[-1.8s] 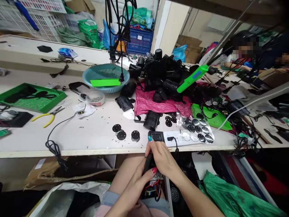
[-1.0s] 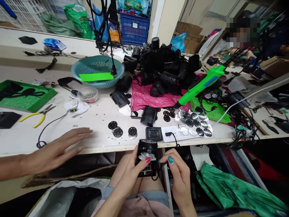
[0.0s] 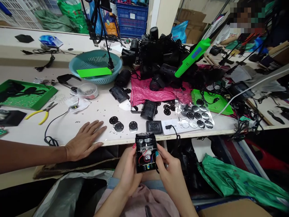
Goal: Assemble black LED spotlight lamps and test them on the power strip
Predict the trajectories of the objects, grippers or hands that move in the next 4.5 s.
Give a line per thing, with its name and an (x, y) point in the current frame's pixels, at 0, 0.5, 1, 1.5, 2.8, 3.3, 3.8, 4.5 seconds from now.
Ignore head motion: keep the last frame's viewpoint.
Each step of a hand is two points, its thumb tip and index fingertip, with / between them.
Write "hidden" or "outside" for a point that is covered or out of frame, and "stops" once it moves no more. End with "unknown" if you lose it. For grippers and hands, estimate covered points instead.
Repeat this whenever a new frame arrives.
black LED spotlight lamp: (146, 153) (144, 154) (144, 154) (148, 155) (130, 181) (129, 171) (133, 169) (136, 168)
left hand: (137, 144)/(144, 145) (141, 150)/(145, 145) (137, 154)/(144, 144) (153, 167)/(144, 139) (116, 182)/(126, 176) (120, 175)/(127, 169) (126, 173)/(132, 172) (128, 174)/(132, 167)
right hand: (157, 154)/(152, 143) (156, 158)/(152, 143) (155, 159)/(151, 143) (160, 157)/(156, 157) (165, 124)/(166, 123) (166, 123)/(166, 124) (166, 123)/(167, 121) (166, 124)/(166, 123)

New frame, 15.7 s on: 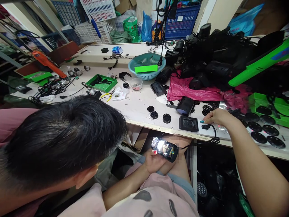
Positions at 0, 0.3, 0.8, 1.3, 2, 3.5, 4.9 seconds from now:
black LED spotlight lamp: (165, 149) (166, 149) (165, 148) (165, 148) (164, 145) (159, 143) (161, 144)
left hand: (157, 154)/(163, 145) (157, 153)/(162, 144) (158, 152)/(163, 145) (157, 152)/(163, 142) (157, 150)/(162, 142) (153, 145)/(158, 141) (154, 145)/(158, 141)

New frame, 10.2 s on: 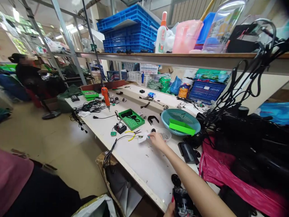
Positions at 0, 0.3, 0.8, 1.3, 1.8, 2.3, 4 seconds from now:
black LED spotlight lamp: (184, 203) (186, 213) outside outside outside outside outside
white wiping cloth: (144, 138) (167, 139) (215, 214) outside outside outside outside
left hand: (172, 187)/(176, 180) (176, 194)/(193, 205) (198, 211)/outside (212, 212)/(217, 209) outside outside outside
right hand: (146, 137)/(148, 137) (173, 137)/(172, 133) outside/(214, 206) outside outside outside outside

